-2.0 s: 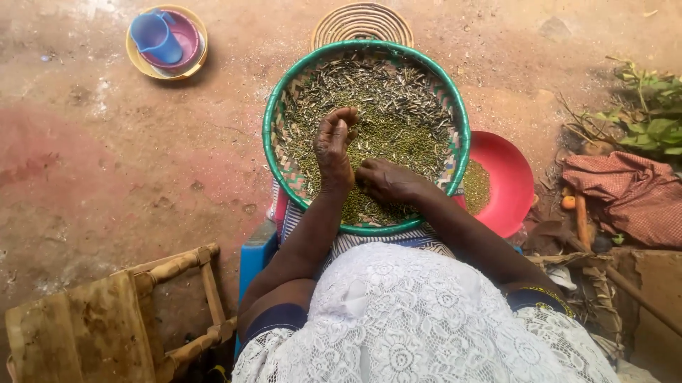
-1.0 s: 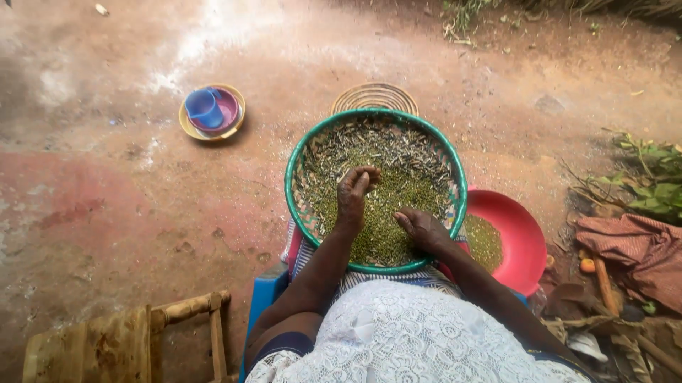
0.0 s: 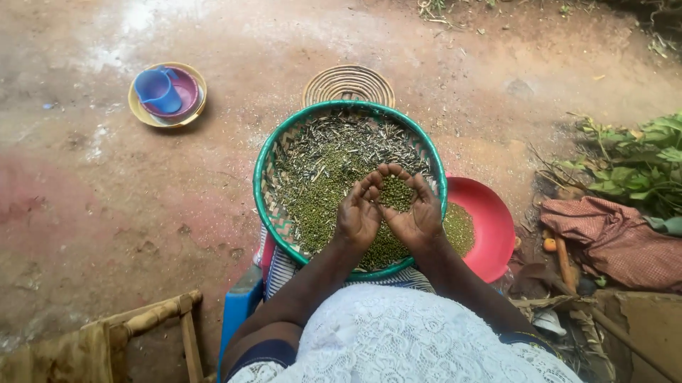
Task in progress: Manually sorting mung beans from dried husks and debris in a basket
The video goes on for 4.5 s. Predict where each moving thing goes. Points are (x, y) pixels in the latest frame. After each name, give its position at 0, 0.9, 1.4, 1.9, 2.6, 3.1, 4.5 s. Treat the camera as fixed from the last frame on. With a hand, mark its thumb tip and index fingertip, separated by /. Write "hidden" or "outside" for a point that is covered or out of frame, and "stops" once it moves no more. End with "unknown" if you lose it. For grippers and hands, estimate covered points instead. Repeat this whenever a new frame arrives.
handful of green mung beans: (396, 193) (363, 198) (378, 204) (399, 196) (370, 206) (375, 211) (375, 211)
left hand: (355, 183)/(372, 173) (340, 179)/(363, 160) (346, 194)/(373, 159) (340, 187)/(364, 163) (348, 186)/(375, 165) (358, 191)/(389, 175) (358, 185)/(388, 173)
right hand: (420, 177)/(395, 168) (425, 182)/(404, 161) (398, 188)/(377, 176) (432, 182)/(398, 164) (418, 204)/(400, 170) (397, 198)/(392, 189) (408, 196)/(406, 194)

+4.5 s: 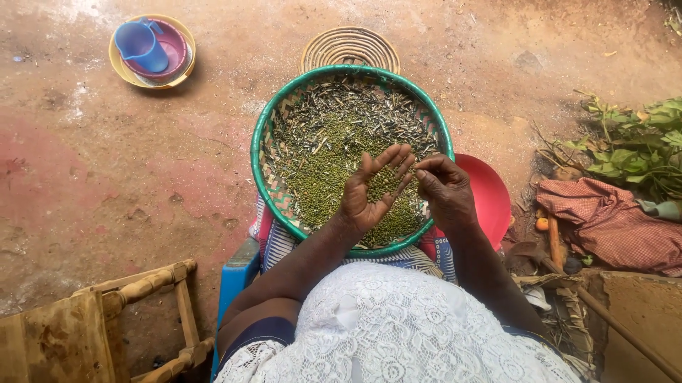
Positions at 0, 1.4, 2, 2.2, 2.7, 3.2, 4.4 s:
handful of green mung beans: (383, 184) (376, 180) (376, 174) (376, 171) (373, 176) (372, 177) (375, 187)
left hand: (366, 156)/(398, 145) (348, 150)/(396, 139) (340, 149)/(398, 141) (338, 149)/(397, 139) (342, 149)/(385, 130) (343, 148)/(385, 130) (355, 156)/(401, 150)
right hand: (418, 170)/(417, 167) (383, 179)/(378, 179) (368, 186)/(362, 182) (372, 181)/(370, 180) (399, 195)/(388, 173) (383, 203)/(378, 187) (393, 172)/(390, 168)

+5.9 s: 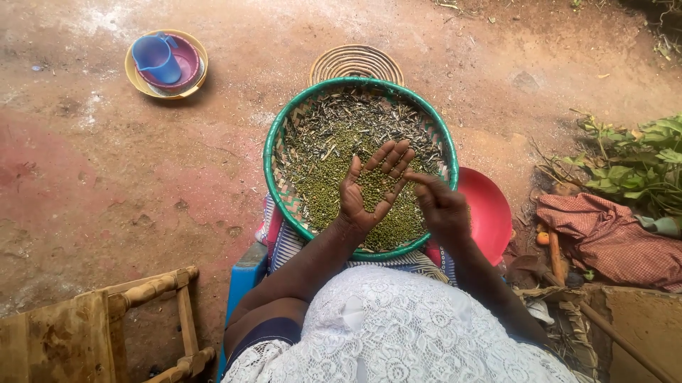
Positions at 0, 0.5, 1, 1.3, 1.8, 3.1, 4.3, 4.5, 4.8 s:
handful of green mung beans: (375, 186) (374, 186) (387, 190) (410, 194) (411, 194) hidden hidden hidden hidden
left hand: (353, 156)/(390, 141) (357, 156)/(390, 144) (359, 166)/(389, 141) (379, 185)/(422, 159) (386, 158)/(393, 145) (370, 158)/(375, 155) (339, 145)/(351, 145) (341, 146)/(353, 147) (346, 148)/(357, 147)
right hand: (422, 190)/(412, 176) (473, 114)/(512, 88) (425, 182)/(405, 164) (422, 179)/(402, 166) (430, 180)/(408, 166) (577, 197)/(562, 191) (382, 238)/(382, 231) (382, 229)/(381, 228) (401, 186)/(393, 181)

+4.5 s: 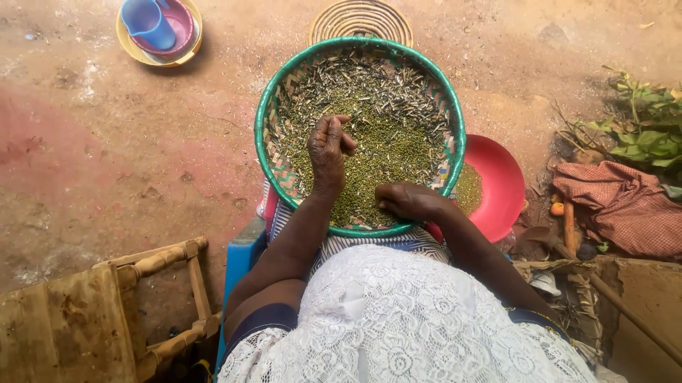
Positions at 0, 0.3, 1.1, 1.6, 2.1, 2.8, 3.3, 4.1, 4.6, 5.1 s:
handful of green mung beans: hidden (398, 172) (381, 155) (370, 151) (388, 164) (379, 161) stops
left hand: (334, 119)/(347, 120) (340, 121)/(352, 120) (359, 136)/(387, 118) (348, 134)/(374, 114) (347, 168)/(366, 110) (353, 138)/(383, 117) (350, 137)/(386, 113) stops
right hand: (381, 205)/(380, 204) (401, 159)/(394, 154) (469, 161)/(411, 116) (430, 142)/(400, 128) (416, 144)/(388, 129) (456, 158)/(409, 116) (387, 165)/(385, 151) (394, 164)/(392, 160) (375, 176)/(371, 168) (376, 176)/(375, 175)

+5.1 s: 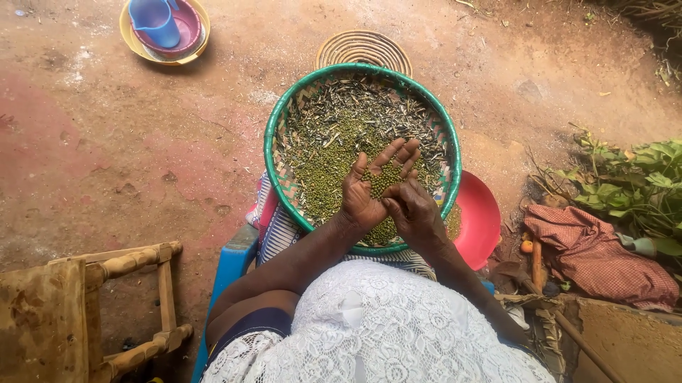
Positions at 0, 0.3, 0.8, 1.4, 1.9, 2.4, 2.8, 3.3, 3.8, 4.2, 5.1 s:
left hand: (359, 151)/(402, 138) (359, 151)/(402, 138) (363, 151)/(408, 143) (366, 157)/(406, 157) (360, 151)/(403, 140) stops
right hand: (385, 195)/(383, 194) (387, 194)/(384, 194) (418, 171)/(413, 163) (402, 168)/(397, 164) (403, 192)/(398, 182) (391, 193)/(389, 190) (392, 197)/(390, 194) (411, 184)/(412, 183) (394, 194)/(380, 177) (403, 189)/(394, 184) (382, 186)/(382, 183)

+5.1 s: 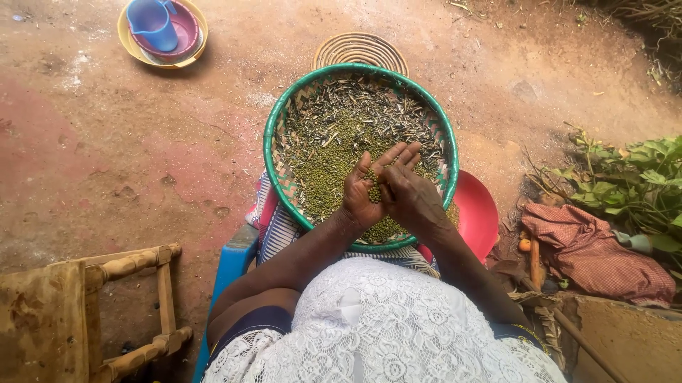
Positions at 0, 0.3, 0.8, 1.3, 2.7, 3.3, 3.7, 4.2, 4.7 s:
right hand: (381, 185)/(382, 183) (385, 186)/(385, 183) (386, 185)/(382, 181) (383, 184)/(382, 183) (384, 184)/(386, 183) (386, 186)/(385, 183) (398, 194)/(398, 192) (401, 196)/(392, 203) (379, 198)/(376, 193)

